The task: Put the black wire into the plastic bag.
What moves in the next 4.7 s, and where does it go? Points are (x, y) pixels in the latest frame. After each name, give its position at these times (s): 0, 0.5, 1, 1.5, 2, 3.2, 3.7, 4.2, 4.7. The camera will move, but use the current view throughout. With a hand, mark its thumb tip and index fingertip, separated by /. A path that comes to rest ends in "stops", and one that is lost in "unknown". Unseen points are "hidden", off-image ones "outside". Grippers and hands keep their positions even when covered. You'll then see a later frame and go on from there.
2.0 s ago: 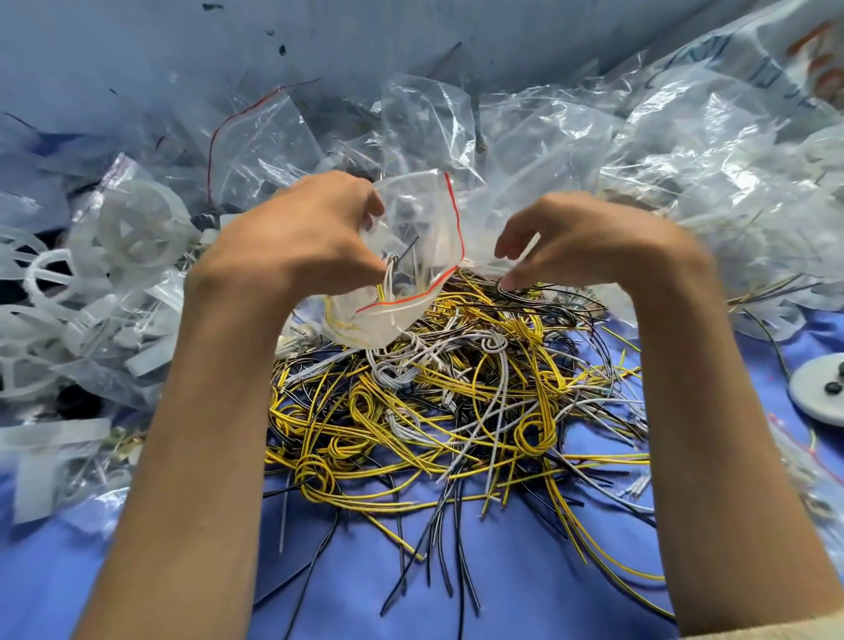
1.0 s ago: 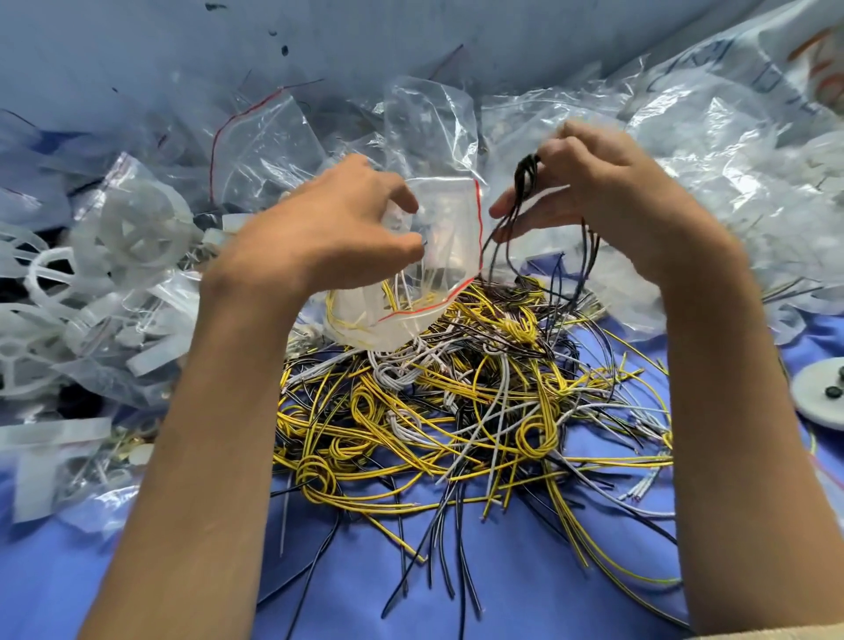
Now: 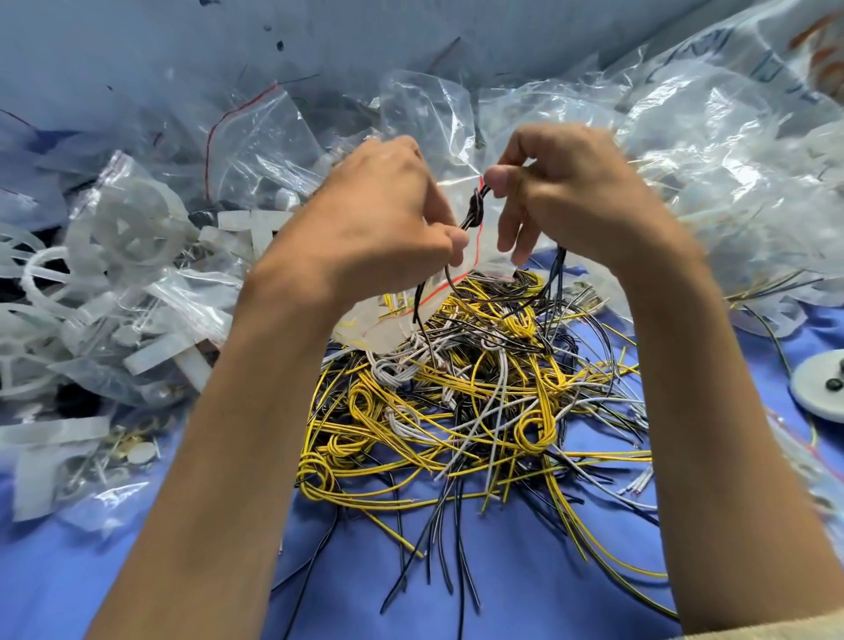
clear zip bag with red seal: (396, 306) (395, 290) (395, 280) (400, 287) (381, 284) (399, 298) (386, 262) (452, 251) (457, 237)
knotted black wire bundle: (472, 218) (462, 198) (455, 182) (471, 214) (418, 286) (415, 287) (407, 262) (463, 263) (483, 249)
left hand: (477, 223)/(470, 236) (490, 189)/(447, 210) (441, 184)/(413, 186) (412, 264)/(431, 252) (395, 217)/(431, 188) (380, 266)/(429, 262) (388, 170)/(417, 146) (371, 247)/(386, 204) (371, 229)/(374, 239)
right hand: (482, 177)/(495, 196) (452, 147)/(469, 163) (455, 193)/(436, 153) (497, 178)/(468, 165) (402, 307)/(385, 279) (426, 321)/(417, 281) (385, 186)/(360, 237) (547, 229)/(520, 247) (542, 147)/(532, 205)

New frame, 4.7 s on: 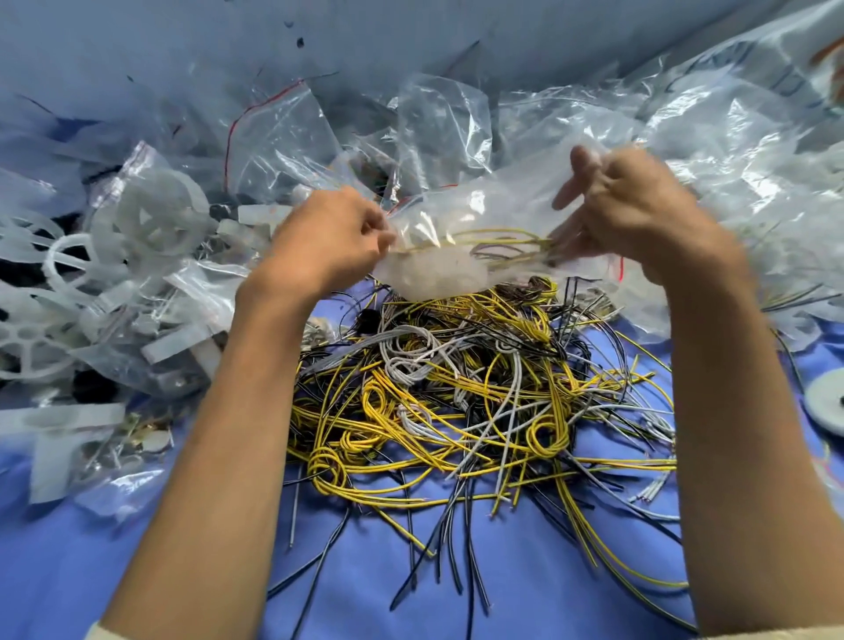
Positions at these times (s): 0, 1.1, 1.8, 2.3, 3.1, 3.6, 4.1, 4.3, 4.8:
clear zip bag with red seal: (475, 238) (484, 334) (483, 325) (472, 374) (439, 373) (432, 381) (431, 365) (433, 357) (433, 385)
knotted black wire bundle: (501, 251) (454, 281) (469, 292) (451, 340) (425, 340) (421, 344) (414, 343) (429, 342) (429, 358)
small black plastic part: (368, 321) (368, 321) (368, 321) (368, 321) (377, 210) (456, 252) (425, 348) (436, 354) (440, 367)
left hand: (389, 227)/(391, 236) (433, 197)/(423, 231) (439, 339)/(431, 320) (430, 298)/(438, 298) (388, 216)/(383, 200) (467, 221)/(458, 232) (470, 187)/(424, 239) (454, 157)/(424, 172) (369, 293)/(365, 272)
right hand: (564, 151)/(551, 209) (573, 182)/(530, 174) (549, 191)/(535, 196) (568, 220)/(544, 233) (537, 232)/(506, 252) (515, 229)/(504, 250) (534, 218)/(501, 234) (533, 215)/(504, 230) (491, 257)/(503, 274)

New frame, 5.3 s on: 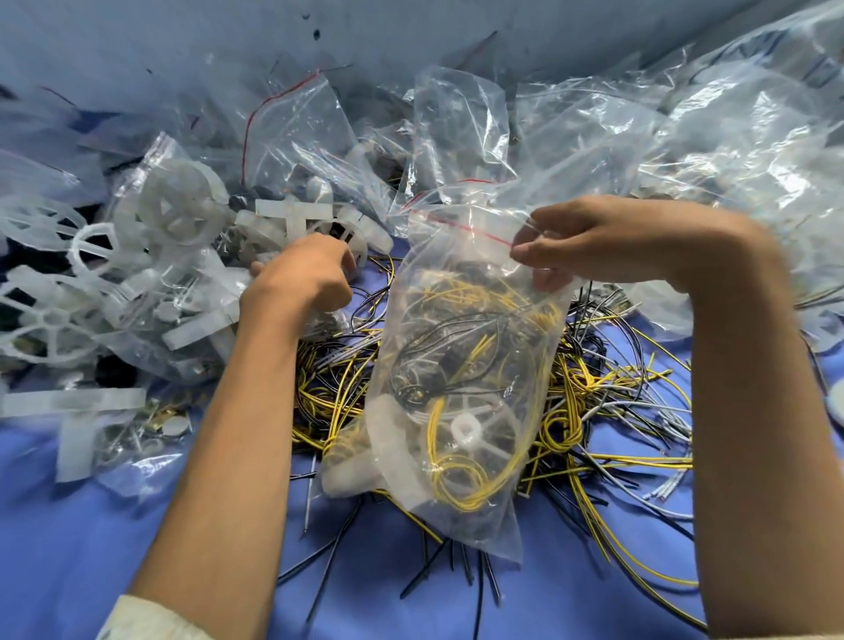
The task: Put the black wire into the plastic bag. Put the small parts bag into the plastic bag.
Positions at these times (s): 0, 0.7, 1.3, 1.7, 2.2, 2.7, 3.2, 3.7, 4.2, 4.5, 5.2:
clear zip bag with red seal: (448, 376) (452, 375) (465, 404) stops
small bag of metal parts: hidden hidden (465, 188) (490, 191) (484, 227) (465, 245) (466, 238) (482, 234) (468, 213) (468, 211) (503, 201)
left hand: (322, 285)/(354, 267) (365, 224)/(418, 192) (422, 174)/(459, 122) (485, 163)/(506, 204) (450, 267)/(480, 250) (477, 286)/(471, 252) (475, 288)/(464, 258) (501, 221)/(472, 214) (458, 183)/(440, 178) (494, 206)/(483, 202) (466, 183)/(493, 198)
right hand: (502, 252)/(510, 266) (497, 236)/(496, 233) (435, 222)/(452, 222) (488, 193)/(493, 178) (490, 247)/(504, 224) (442, 243)/(469, 229) (452, 249)/(458, 215) (471, 274)/(467, 210) (478, 216)/(475, 174) (460, 202)/(469, 179) (487, 198)/(479, 186)

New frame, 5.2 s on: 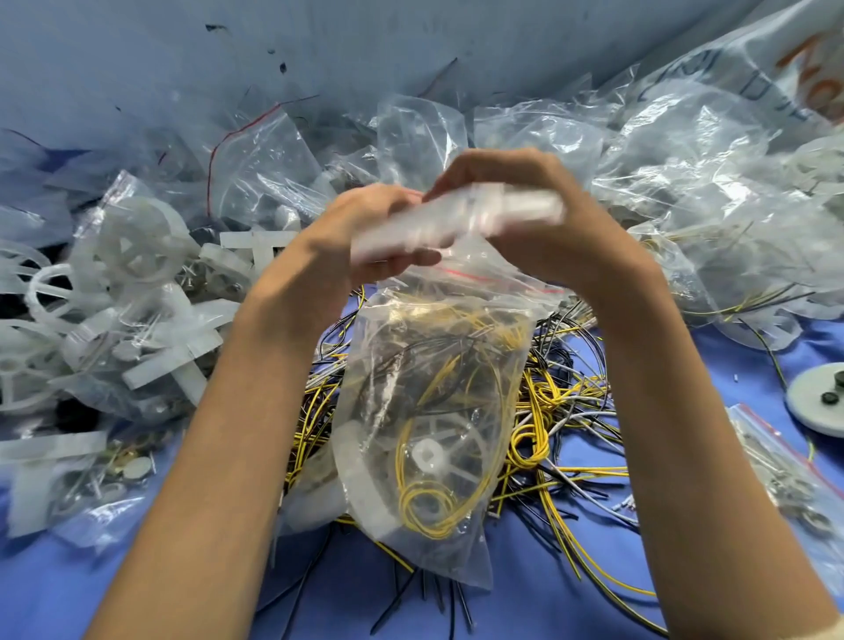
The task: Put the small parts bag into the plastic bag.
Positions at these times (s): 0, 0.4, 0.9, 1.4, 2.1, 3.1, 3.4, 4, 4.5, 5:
clear zip bag with red seal: (422, 422) (423, 422) (427, 422) (415, 410) (411, 396) (409, 405) (406, 404) (409, 388) (413, 397) (413, 396)
knotted black wire bundle: (422, 369) (419, 372) (423, 369) (408, 373) (391, 396) (388, 412) (385, 411) (400, 381) (406, 377) (410, 376)
small bag of metal parts: (455, 224) (491, 224) (484, 224) (500, 237) (445, 310) (424, 365) (420, 371) (415, 375) (418, 384) (421, 383)
left hand: (420, 208)/(446, 222) (430, 257)/(449, 272) (450, 298)/(459, 305) (457, 260)/(451, 263) (433, 231)/(422, 226) (437, 233)/(428, 236) (432, 229)/(422, 227) (388, 187)/(385, 205) (359, 202)/(361, 228) (346, 215)/(348, 212)
right hand: (435, 223)/(430, 211) (448, 217)/(474, 244) (466, 251)/(473, 255) (456, 270)/(458, 292) (438, 310)/(432, 309) (454, 370)/(429, 332) (448, 332)/(433, 323) (459, 220)/(482, 217) (505, 246)/(512, 252) (525, 234)/(525, 258)

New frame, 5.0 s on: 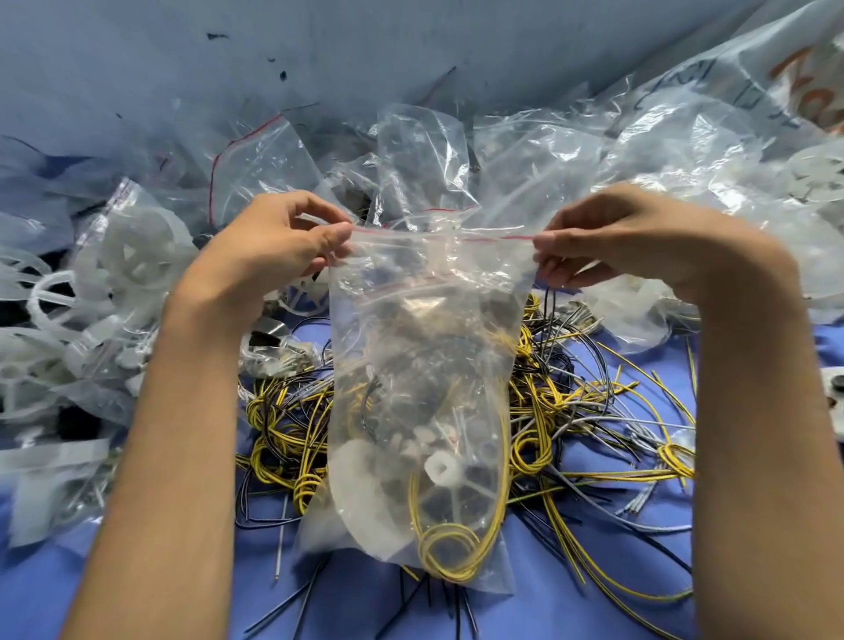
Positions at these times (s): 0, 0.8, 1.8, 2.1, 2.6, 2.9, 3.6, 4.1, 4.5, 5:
left hand: (350, 222)/(352, 220) (350, 219)/(336, 204) (338, 231)/(344, 255) (350, 234)/(348, 253) (356, 238)/(355, 248) (378, 237)/(375, 243) (380, 240)/(379, 247) (379, 243)/(378, 243) (391, 248)/(390, 249) (406, 251)/(401, 242)
right hand: (527, 242)/(527, 264) (511, 235)/(517, 251) (518, 249)/(519, 254) (510, 242)/(511, 259) (508, 249)/(511, 262) (493, 245)/(497, 255) (478, 245)/(483, 258) (483, 249)/(483, 250) (480, 258)/(476, 257) (473, 254)/(468, 252)

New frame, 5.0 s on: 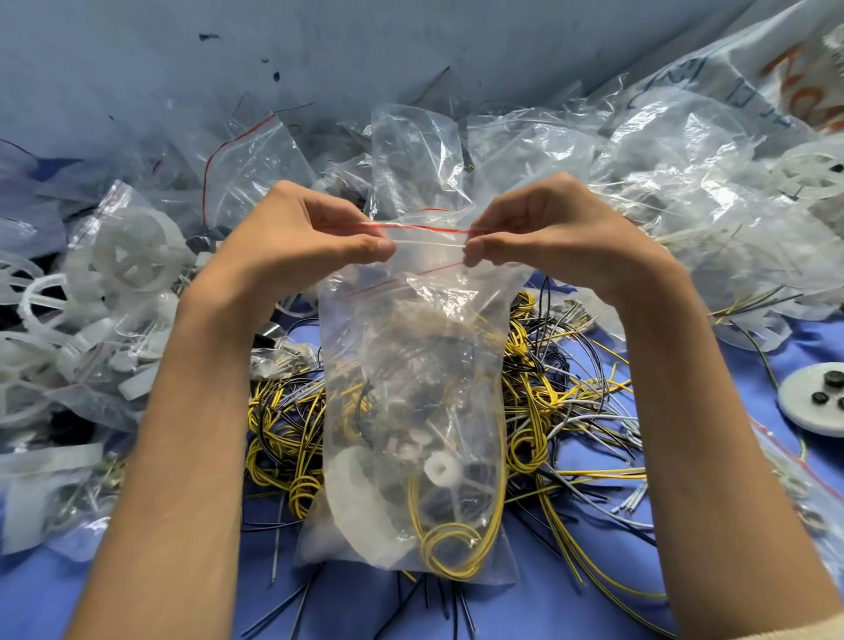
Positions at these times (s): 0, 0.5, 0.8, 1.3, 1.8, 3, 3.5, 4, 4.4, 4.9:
left hand: (399, 251)/(394, 242) (403, 248)/(402, 232) (407, 246)/(405, 232) (413, 251)/(411, 239) (416, 261)/(416, 250) (427, 246)/(435, 240) (412, 254)/(423, 244) (397, 260)/(407, 248) (392, 263)/(407, 253) (364, 271)/(380, 259)
right hand: (466, 253)/(461, 251) (450, 253)/(449, 252) (447, 250)/(446, 253) (439, 255)/(436, 251) (436, 257)/(431, 254) (436, 249)/(428, 248) (433, 250)/(427, 250) (442, 252)/(434, 248) (445, 254)/(434, 253) (467, 257)/(453, 254)

